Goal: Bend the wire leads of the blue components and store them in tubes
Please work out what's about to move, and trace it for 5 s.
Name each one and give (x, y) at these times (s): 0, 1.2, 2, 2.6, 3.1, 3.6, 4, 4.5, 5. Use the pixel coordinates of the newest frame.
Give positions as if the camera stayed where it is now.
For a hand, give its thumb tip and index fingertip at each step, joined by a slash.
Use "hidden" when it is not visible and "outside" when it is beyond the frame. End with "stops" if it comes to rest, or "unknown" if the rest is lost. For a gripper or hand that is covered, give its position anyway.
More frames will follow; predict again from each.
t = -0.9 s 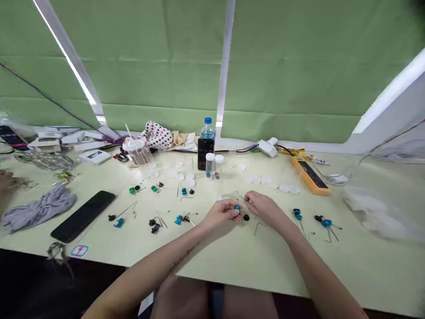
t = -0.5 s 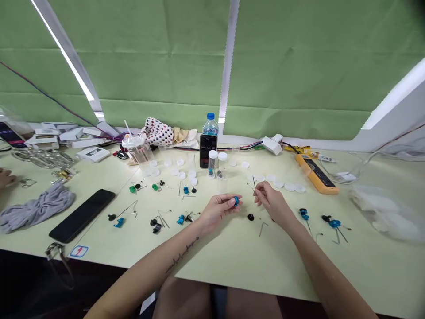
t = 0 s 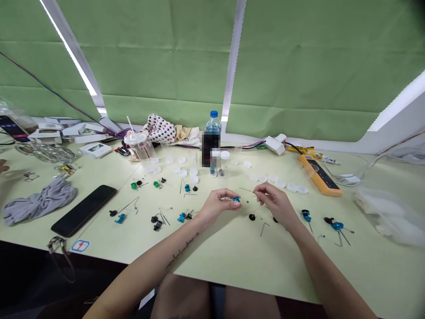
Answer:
small blue component: (236, 200) (244, 207) (242, 206) (240, 208) (233, 205) (229, 203) (227, 206) (225, 203) hidden
bent wire lead with black tip: (247, 190) (253, 201) (248, 194) (242, 196) (237, 193) (232, 193) (230, 196) (220, 199) (220, 198)
left hand: (241, 204)/(239, 200) (247, 211)/(247, 206) (246, 209)/(246, 207) (248, 213)/(248, 209) (243, 205)/(244, 211) (246, 209)/(245, 201) (244, 207)/(245, 206) (238, 200)/(241, 205) (237, 198)/(237, 211)
right hand: (258, 192)/(256, 195) (264, 195)/(259, 198) (259, 198)/(259, 202) (266, 217)/(264, 220) (261, 209)/(262, 215) (246, 203)/(246, 208) (244, 205)/(240, 207) (257, 216)/(257, 217) (268, 229)/(265, 228)

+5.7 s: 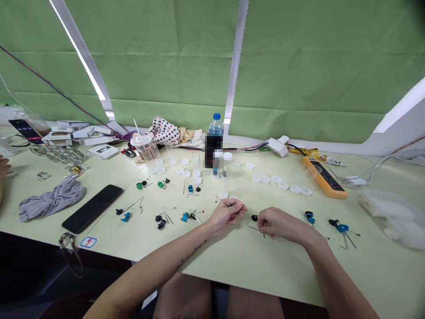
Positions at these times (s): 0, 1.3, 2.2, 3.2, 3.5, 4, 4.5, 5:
L-shaped metal wire: (255, 229) (248, 206) (244, 207) (245, 206) (243, 205) (243, 202) (245, 203) (242, 207)
right hand: (267, 231)/(266, 236) (251, 204)/(254, 206) (251, 213)/(247, 215) (252, 205)/(250, 205) (250, 207)/(245, 207) (250, 204)/(243, 203) (251, 204)/(248, 207) (248, 208)/(243, 211)

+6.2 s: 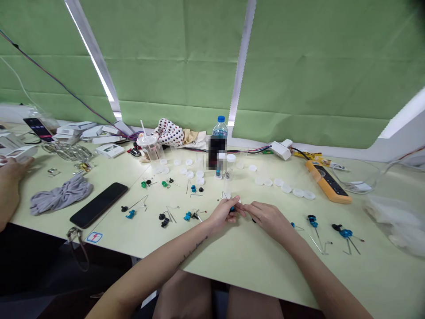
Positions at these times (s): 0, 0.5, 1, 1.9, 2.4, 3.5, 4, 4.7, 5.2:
small blue component: (232, 209) (234, 208) (238, 203) (245, 205) stops
bent wire lead with black tip: (224, 196) (226, 195) (238, 191) (249, 191) (246, 191) (241, 188) (243, 189) stops
left hand: (241, 197)/(244, 210) (239, 196)/(245, 207) (248, 207)/(247, 206) (244, 203)/(249, 202) (245, 207)/(248, 203) (249, 211)/(246, 205) (248, 211)/(246, 205) (249, 213)/(245, 205) (247, 209)/(248, 204)
right hand: (252, 211)/(245, 212) (252, 209)/(247, 210) (255, 204)/(250, 204) (255, 205)/(249, 204) (256, 206)/(248, 205) (255, 208)/(249, 206) stops

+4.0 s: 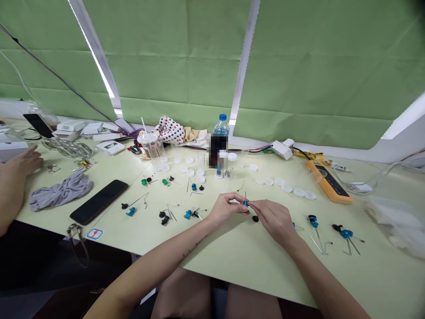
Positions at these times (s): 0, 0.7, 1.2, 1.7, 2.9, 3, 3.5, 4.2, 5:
bent wire lead with black tip: (244, 188) (245, 189) (246, 189) (244, 192) (247, 188) (247, 188) (246, 189) (247, 209) (248, 211)

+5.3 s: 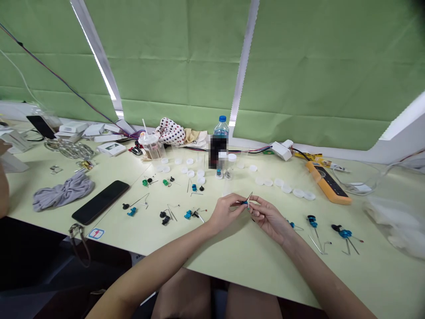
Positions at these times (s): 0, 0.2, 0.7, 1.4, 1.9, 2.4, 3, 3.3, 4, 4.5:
small blue component: (246, 203) (246, 204) (244, 205) (240, 201) (243, 203) (242, 204) (242, 203) (241, 203) (240, 201) (239, 198)
bent wire lead with black tip: (250, 197) (246, 208) (247, 198) (235, 187) (237, 188) (237, 190) (236, 190) (235, 188) (236, 189) (239, 190)
left hand: (247, 206)/(250, 203) (247, 205)/(248, 204) (247, 204)/(249, 204) (241, 197)/(243, 197) (243, 200)/(245, 200) (243, 200)/(245, 199) (243, 199)/(244, 199) stops
right hand: (251, 204)/(251, 199) (250, 205)/(250, 200) (250, 205)/(249, 199) (258, 199)/(256, 198) (258, 204)/(251, 199) (257, 204)/(251, 200) (257, 206)/(249, 201) (258, 206)/(250, 202) stops

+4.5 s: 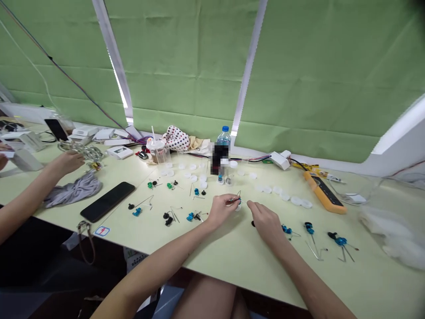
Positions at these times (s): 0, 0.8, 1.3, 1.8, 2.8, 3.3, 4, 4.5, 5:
small blue component: (239, 201) (241, 202) (243, 204) (243, 206) (241, 203) (242, 207) stops
L-shaped metal wire: hidden (246, 206) (247, 208) (249, 205) (249, 202) (285, 185) (289, 199) (291, 208) (252, 204)
left hand: (240, 202)/(242, 200) (241, 204)/(246, 202) (245, 206)/(246, 206) (246, 204)/(245, 204) (243, 200)/(242, 201) (245, 204)/(243, 204) (246, 207)/(245, 207) (246, 204)/(248, 205) (249, 209)/(247, 210)
right hand: (259, 211)/(247, 206) (250, 207)/(249, 214) (251, 206)/(247, 214) (260, 208)/(251, 207) (259, 207)/(253, 205) (287, 190)/(284, 188) unknown

